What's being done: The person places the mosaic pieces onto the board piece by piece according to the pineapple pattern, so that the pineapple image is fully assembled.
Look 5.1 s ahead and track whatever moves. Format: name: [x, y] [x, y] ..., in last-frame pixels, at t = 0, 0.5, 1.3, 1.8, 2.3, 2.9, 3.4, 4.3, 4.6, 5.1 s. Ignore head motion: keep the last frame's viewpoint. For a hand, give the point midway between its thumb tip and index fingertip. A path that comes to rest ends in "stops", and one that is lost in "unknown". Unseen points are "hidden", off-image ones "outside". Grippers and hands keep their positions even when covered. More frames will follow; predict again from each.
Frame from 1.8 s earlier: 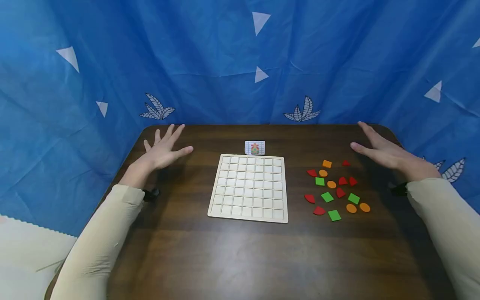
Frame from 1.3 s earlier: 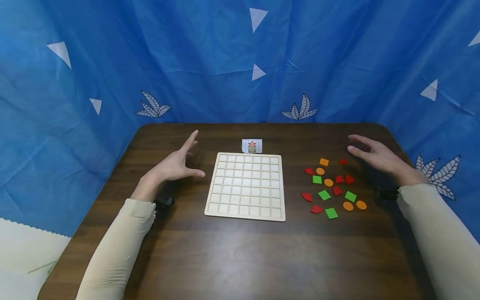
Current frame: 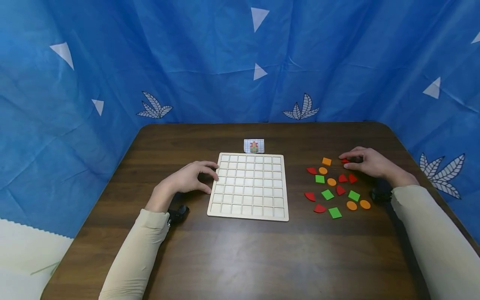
red triangle mosaic piece: [345, 161] [346, 161] [347, 162] [347, 163] [347, 157] [310, 145] [279, 149] [250, 163] stops
right hand: [344, 162] [346, 163] [349, 164] [349, 164] [347, 157] [311, 147] [279, 149] [250, 163] stops

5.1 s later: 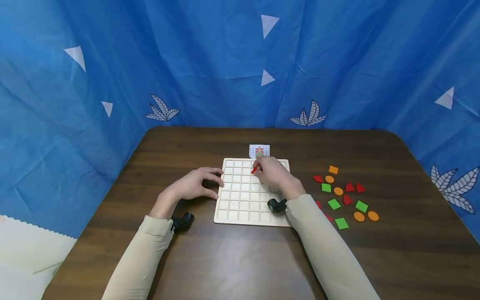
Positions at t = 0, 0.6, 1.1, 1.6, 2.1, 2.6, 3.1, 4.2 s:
right hand: [254, 170] [254, 171] [258, 172] [288, 177] [327, 178] [360, 183] [362, 191] [364, 189]

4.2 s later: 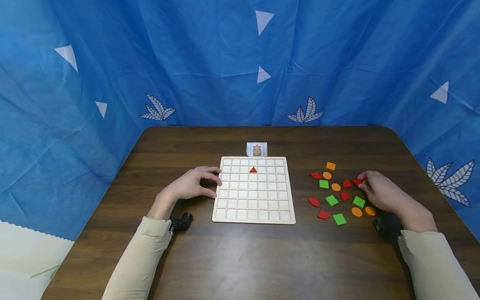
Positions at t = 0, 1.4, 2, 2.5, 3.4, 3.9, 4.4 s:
red quarter-circle mosaic piece: [358, 182] [281, 160] [243, 201] [243, 201] [240, 203] [240, 203] [242, 194]
right hand: [362, 185] [284, 164] [254, 172] [244, 194] [240, 206] [240, 205] [242, 196]

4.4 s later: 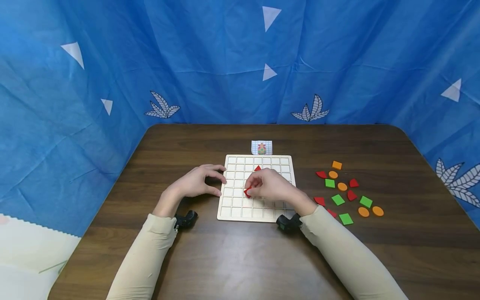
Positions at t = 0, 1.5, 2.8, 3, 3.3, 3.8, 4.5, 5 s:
red quarter-circle mosaic piece: [247, 193] [250, 174] stops
right hand: [247, 194] [248, 177] [248, 175] [248, 175] [254, 175] [284, 191] [326, 212] [327, 219]

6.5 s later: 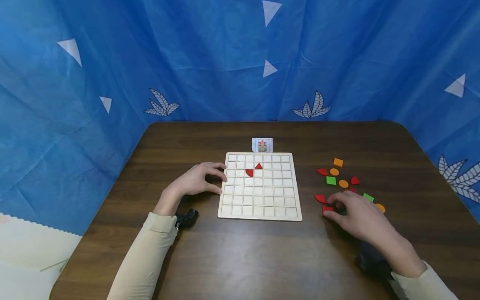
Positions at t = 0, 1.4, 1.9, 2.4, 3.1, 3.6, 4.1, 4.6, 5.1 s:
red quarter-circle mosaic piece: [328, 209] [324, 209] [320, 209] [301, 181] [269, 172] stops
right hand: [326, 212] [323, 214] [318, 212] [298, 185] [266, 176] [265, 176] [264, 176] [274, 173] [313, 163]

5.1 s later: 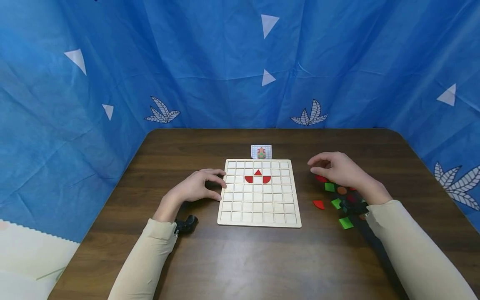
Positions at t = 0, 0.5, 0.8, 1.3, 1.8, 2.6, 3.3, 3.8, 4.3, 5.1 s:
orange square mosaic piece: [336, 168] [336, 168] [336, 169] [336, 170] [335, 167] [293, 165] [257, 176] stops
right hand: [311, 168] [332, 161] [336, 166] [339, 173] [338, 171] [295, 169] [258, 180] [257, 182] stops

